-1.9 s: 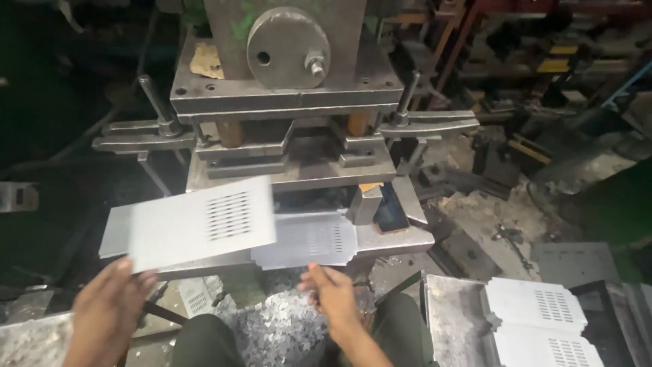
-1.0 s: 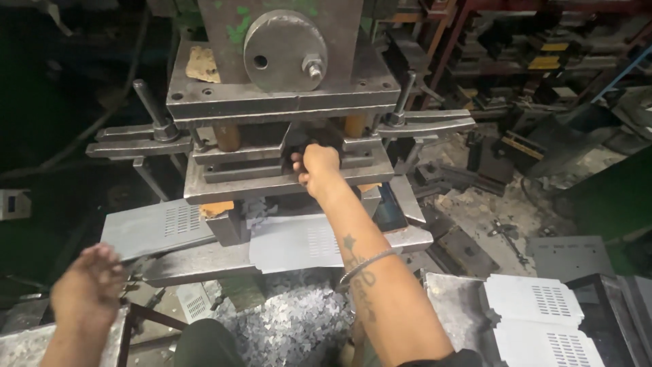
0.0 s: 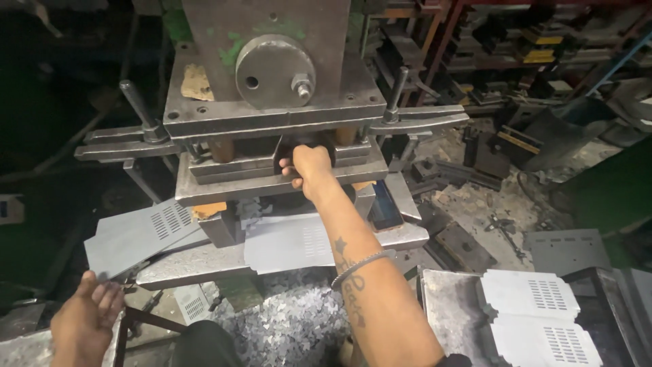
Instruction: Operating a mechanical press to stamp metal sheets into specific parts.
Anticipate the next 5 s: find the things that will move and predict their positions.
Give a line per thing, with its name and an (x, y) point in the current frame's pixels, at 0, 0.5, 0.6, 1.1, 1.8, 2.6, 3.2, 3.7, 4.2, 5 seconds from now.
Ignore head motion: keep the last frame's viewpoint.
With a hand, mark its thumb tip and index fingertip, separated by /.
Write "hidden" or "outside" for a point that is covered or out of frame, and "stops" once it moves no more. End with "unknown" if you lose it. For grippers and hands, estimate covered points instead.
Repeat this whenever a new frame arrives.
slotted grey metal sheet: hidden (285, 178) (291, 214) (296, 241) (296, 241) (296, 241) (296, 241) (296, 241) hidden hidden
slotted grey metal sheet: (143, 240) (142, 241) (141, 240) (123, 252) (293, 182) hidden hidden (293, 171) (294, 247) (294, 247)
slotted grey metal sheet: hidden hidden hidden hidden (133, 246) (133, 246) (129, 250) (97, 290) (112, 290) (119, 263)
left hand: (86, 279)/(93, 279) (91, 278)/(108, 288) (100, 273)/(113, 284) (63, 300)/(73, 307) (222, 199)/(237, 198) (74, 307)/(102, 309) (72, 298)/(85, 301) (72, 326)/(71, 317) (63, 335)/(70, 325) (55, 313)/(69, 321)
right hand: (298, 156)/(288, 153) (307, 193)/(300, 199) (314, 238)/(308, 245) (316, 263)/(309, 279) (298, 208)/(286, 206) (298, 148)/(292, 147) (300, 153)/(295, 150) (311, 177)/(299, 190) (314, 258)/(307, 276) (318, 293)/(310, 308)

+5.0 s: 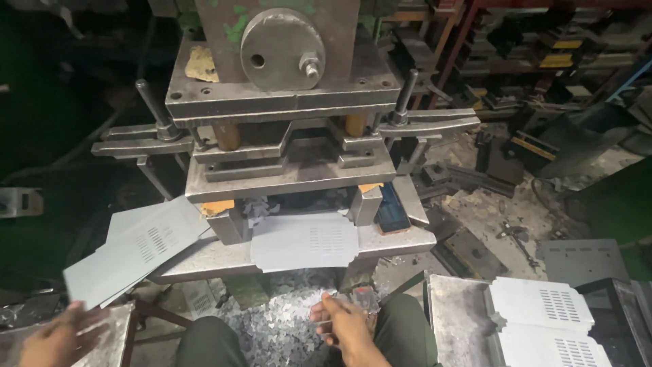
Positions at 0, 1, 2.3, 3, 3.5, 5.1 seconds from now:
slotted grey metal sheet: (132, 257) hidden hidden hidden (304, 200) (297, 254)
slotted grey metal sheet: (157, 237) (157, 237) (143, 253) (135, 258) (116, 280) hidden
left hand: (72, 303)/(83, 311) (219, 221)/(239, 215) (91, 301)/(96, 305) (93, 304)/(89, 309) (82, 311)/(81, 312) (112, 311)/(132, 308)
right hand: (325, 295)/(316, 310) (298, 151)/(292, 159) (308, 143)/(298, 154) (308, 156)/(300, 153) (322, 226)/(310, 225) (308, 155)/(300, 154)

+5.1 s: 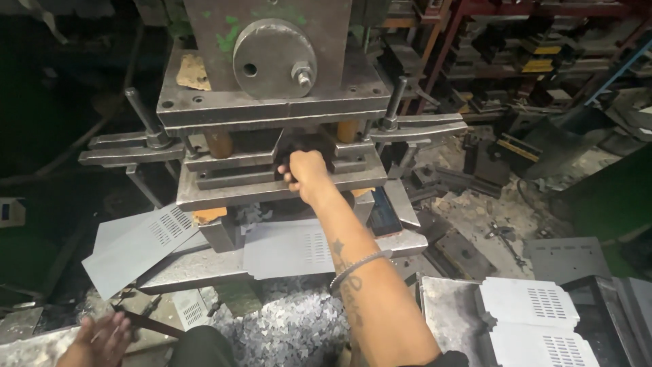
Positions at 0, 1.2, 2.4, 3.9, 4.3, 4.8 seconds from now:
slotted grey metal sheet: hidden (297, 221) (285, 242) (285, 242) hidden hidden
slotted grey metal sheet: (139, 250) (102, 295) hidden hidden (289, 243) (278, 252)
slotted grey metal sheet: hidden (140, 233) (140, 233) (137, 247) (84, 281) (291, 180)
left hand: (94, 325)/(116, 321) (60, 338)/(58, 328) (140, 254)/(156, 252) (77, 293)/(92, 298) (4, 324)/(25, 325) (221, 204)/(231, 203)
right hand: (294, 160)/(287, 159) (315, 242)/(305, 241) (296, 149)/(288, 152) (291, 162)/(284, 165) (314, 268)/(306, 278) (297, 209)/(287, 205)

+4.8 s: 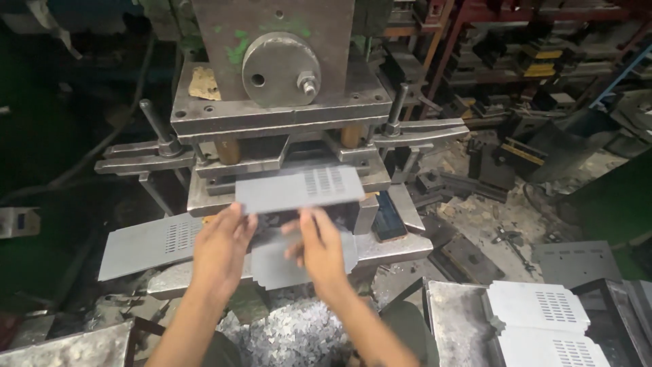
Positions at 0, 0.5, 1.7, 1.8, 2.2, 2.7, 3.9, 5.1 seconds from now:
slotted grey metal sheet: (300, 189) hidden hidden hidden (303, 238) (299, 256) stops
slotted grey metal sheet: (150, 247) (150, 247) (143, 282) (136, 288) (103, 305) (295, 197) hidden (311, 237)
slotted grey metal sheet: hidden hidden (150, 238) (150, 238) (150, 238) (150, 238) (163, 243) (96, 291)
left hand: (231, 212)/(241, 212) (158, 273)/(170, 270) (82, 332)/(94, 336) (78, 339)/(87, 343) (29, 353)/(35, 349) (221, 227)/(234, 223) (116, 270)/(107, 281) (20, 341)/(39, 339)
right hand: (306, 217)/(296, 213) (311, 163)/(302, 161) (306, 163)/(295, 158) (308, 161)/(299, 158) (333, 258)/(326, 259) (313, 247)/(304, 241) (307, 163)/(298, 167) (329, 270)/(319, 275)

